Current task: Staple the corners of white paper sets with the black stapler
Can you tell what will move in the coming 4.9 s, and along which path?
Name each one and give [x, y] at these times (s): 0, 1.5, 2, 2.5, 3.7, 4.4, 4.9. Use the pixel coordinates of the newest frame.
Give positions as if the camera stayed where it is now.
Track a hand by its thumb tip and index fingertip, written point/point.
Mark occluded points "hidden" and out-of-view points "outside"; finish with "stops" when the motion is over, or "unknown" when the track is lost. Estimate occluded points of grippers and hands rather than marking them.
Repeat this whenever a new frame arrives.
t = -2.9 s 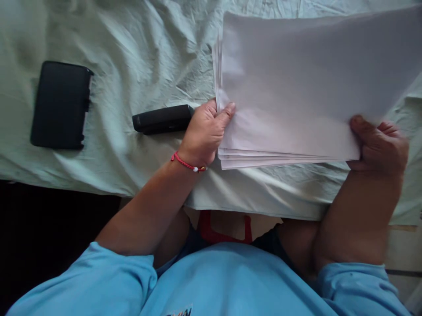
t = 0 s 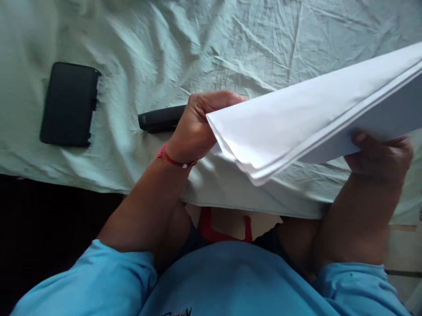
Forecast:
stack of white paper sheets: [307, 121] [294, 129] [302, 138] [314, 84] [302, 95] [304, 90] [288, 97]
left hand: [256, 114]/[249, 118] [252, 119]/[248, 119] [260, 132]/[253, 129] unknown

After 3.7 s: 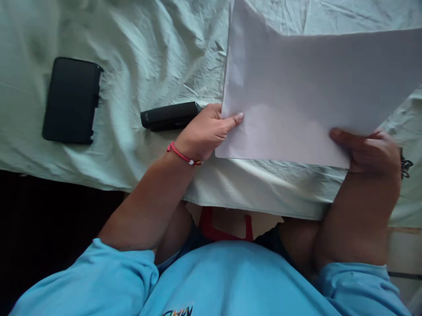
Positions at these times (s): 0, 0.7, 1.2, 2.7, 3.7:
stack of white paper sheets: [309, 95] [310, 89] [294, 96] [320, 109] [317, 107]
black stapler: [175, 116] [175, 116] [180, 123] [191, 128] [191, 128]
left hand: [252, 112]/[247, 120] [168, 61]/[177, 65] [203, 93]/[200, 109] [253, 90]/[246, 125] [249, 115]/[239, 122]
right hand: [326, 134]/[337, 124] [326, 129]/[337, 120] [311, 131]/[321, 122] [339, 141]/[350, 128] [341, 143]/[352, 129]

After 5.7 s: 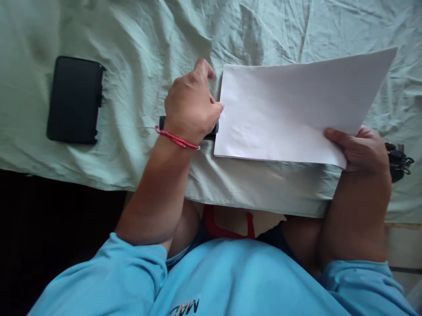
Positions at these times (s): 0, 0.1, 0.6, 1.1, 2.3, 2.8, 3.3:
stack of white paper sheets: [295, 110] [296, 108] [297, 105] [292, 104] [307, 98] [311, 116] [315, 111]
black stapler: [189, 127] [189, 127] [191, 127] [193, 127] [167, 120] stops
left hand: [219, 107]/[224, 86] [219, 107]/[223, 98] [221, 109]/[224, 108] [223, 106]/[232, 107] [249, 111]/[252, 109] [245, 122]/[242, 122] [241, 126]/[240, 120]
right hand: [322, 133]/[328, 123] [321, 133]/[328, 123] [321, 130]/[327, 121] [318, 128]/[323, 121] [338, 132]/[340, 127] [340, 131]/[344, 125] [342, 129]/[348, 124]

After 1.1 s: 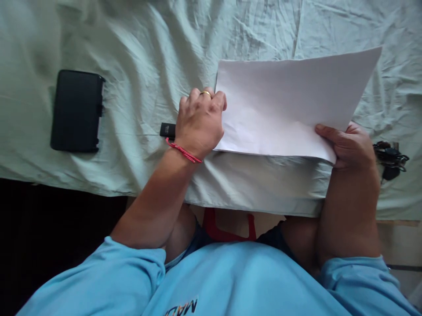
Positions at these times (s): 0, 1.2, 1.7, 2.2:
stack of white paper sheets: [287, 105] [300, 99] [306, 117] [309, 112]
black stapler: [191, 132] [165, 126] stops
left hand: [219, 110]/[228, 111] [244, 114]/[247, 112] [241, 125]/[238, 125] [238, 128]/[236, 123]
right hand: [313, 129]/[318, 122] [332, 132]/[336, 126] [335, 131]/[340, 124] [337, 129]/[343, 124]

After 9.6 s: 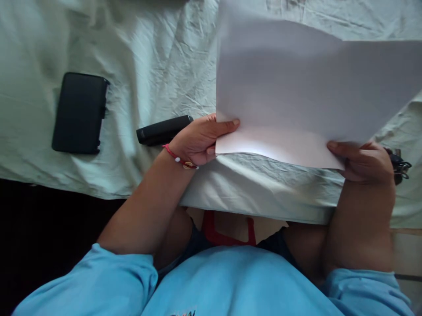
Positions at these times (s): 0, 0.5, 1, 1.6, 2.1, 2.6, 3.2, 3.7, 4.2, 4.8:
stack of white paper sheets: [303, 97] [318, 88] [305, 78] [291, 92] [287, 95] [284, 98] [287, 96] [302, 103] [319, 111] [297, 135]
black stapler: [169, 130] [169, 130] [171, 131] [179, 140] hidden hidden [181, 137] [173, 129] stops
right hand: [327, 145]/[337, 139] [332, 138]/[344, 142] [325, 141]/[342, 133] [315, 143]/[326, 137] [308, 140]/[317, 138] [302, 143]/[314, 137] [303, 141]/[313, 133] unknown

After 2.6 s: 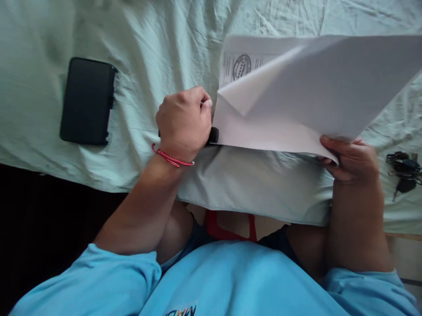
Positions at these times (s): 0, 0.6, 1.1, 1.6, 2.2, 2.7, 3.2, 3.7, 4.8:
stack of white paper sheets: [300, 95] [303, 93] [320, 101] [338, 110] [311, 135] [304, 141] [317, 136] [324, 129] [316, 127]
black stapler: hidden [190, 131] [184, 122] stops

